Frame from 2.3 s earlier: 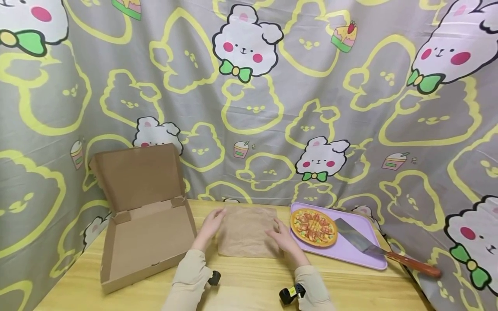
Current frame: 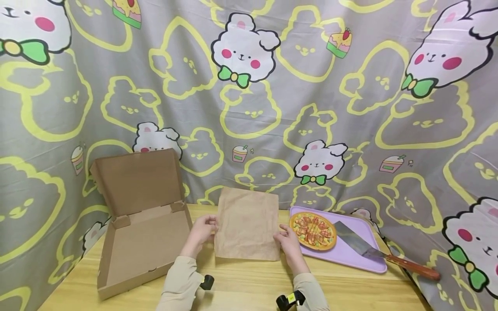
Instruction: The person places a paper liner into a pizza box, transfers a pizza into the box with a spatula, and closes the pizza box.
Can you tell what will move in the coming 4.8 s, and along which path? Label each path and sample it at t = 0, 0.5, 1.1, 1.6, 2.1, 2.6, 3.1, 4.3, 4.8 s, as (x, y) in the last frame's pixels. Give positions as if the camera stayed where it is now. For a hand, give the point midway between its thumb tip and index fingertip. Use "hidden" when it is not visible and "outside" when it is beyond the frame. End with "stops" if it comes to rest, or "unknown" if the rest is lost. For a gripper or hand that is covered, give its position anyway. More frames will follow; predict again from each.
brown paper liner: (247, 224) (247, 222) (235, 218) (220, 216) (198, 218) (170, 223) (154, 227) (148, 243) (149, 245)
left hand: (217, 226) (215, 220) (203, 216) (185, 216) (160, 220) (131, 226) (115, 233) unknown
right hand: (279, 232) (275, 230) (264, 225) (251, 222) (229, 225) (204, 225) (189, 224) (177, 231) (173, 233)

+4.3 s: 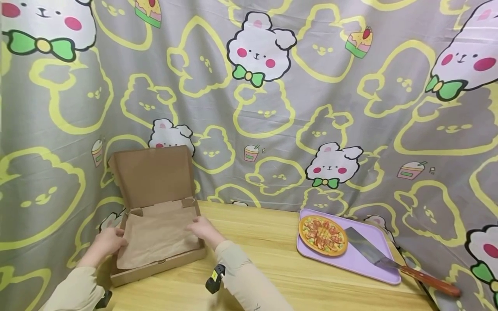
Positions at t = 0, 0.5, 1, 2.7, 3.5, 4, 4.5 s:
right hand: (187, 225) (183, 228) (179, 231) (176, 246) (169, 218) (173, 222) (176, 214)

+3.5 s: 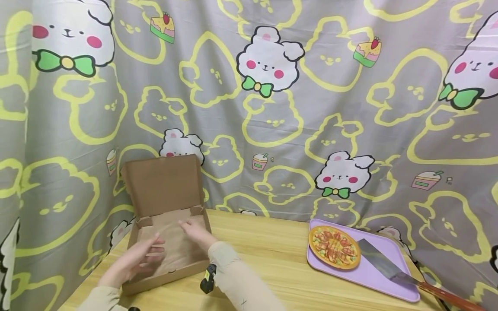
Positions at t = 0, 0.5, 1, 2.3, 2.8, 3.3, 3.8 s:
left hand: (159, 241) (156, 249) (153, 246) (169, 216) (197, 208) (224, 207) (253, 209)
right hand: (178, 225) (182, 230) (185, 222) (243, 216) (286, 225) (334, 237) (376, 247)

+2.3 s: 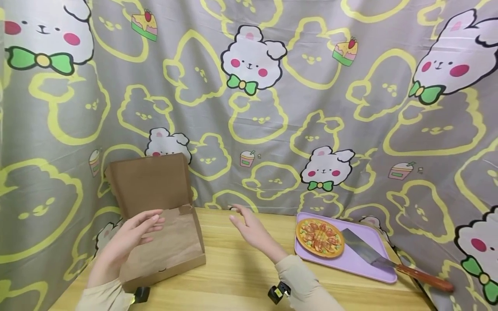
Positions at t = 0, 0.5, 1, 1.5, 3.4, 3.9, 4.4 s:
left hand: (158, 215) (186, 205) (213, 204) (242, 204) (297, 247) stops
right hand: (231, 212) (273, 218) (318, 227) (356, 234) (423, 269) (424, 277) unknown

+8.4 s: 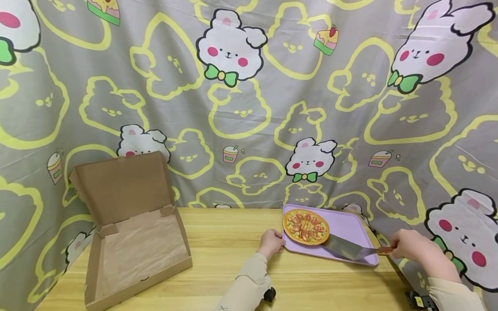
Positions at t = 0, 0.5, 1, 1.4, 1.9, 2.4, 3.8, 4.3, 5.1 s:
round pizza: (306, 227) (306, 224) (307, 223) (307, 223) (307, 223) (308, 223) (322, 217) (320, 217) (299, 215)
metal spatula with wooden handle: hidden (353, 245) (339, 242) (334, 241) (333, 242) (335, 244) (353, 239) (351, 238) (331, 235)
left hand: (286, 243) (286, 244) (286, 243) (286, 243) (286, 243) (286, 243) (280, 243) (266, 239) (216, 234)

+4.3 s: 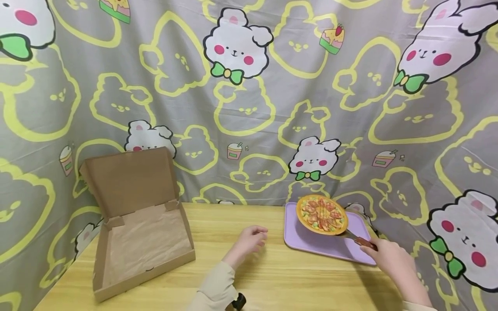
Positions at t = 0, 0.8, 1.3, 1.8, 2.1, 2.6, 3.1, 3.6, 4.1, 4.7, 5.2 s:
round pizza: (322, 215) (301, 213) (281, 212) (261, 212) (247, 213) (222, 212) (198, 214) (180, 220) (165, 227) (151, 238) (148, 242)
metal spatula with wooden handle: (352, 237) (333, 233) (312, 231) (292, 229) (279, 229) (255, 225) (234, 225) (217, 228) (200, 233) (187, 241) (181, 245)
left hand: (268, 236) (219, 229) (178, 218) (136, 215) (104, 222) (82, 238) (89, 246) (93, 255) stops
right hand: (364, 249) (347, 248) (326, 245) (306, 243) (292, 242) (268, 237) (245, 235) (228, 237) (212, 242) (197, 248) (191, 252)

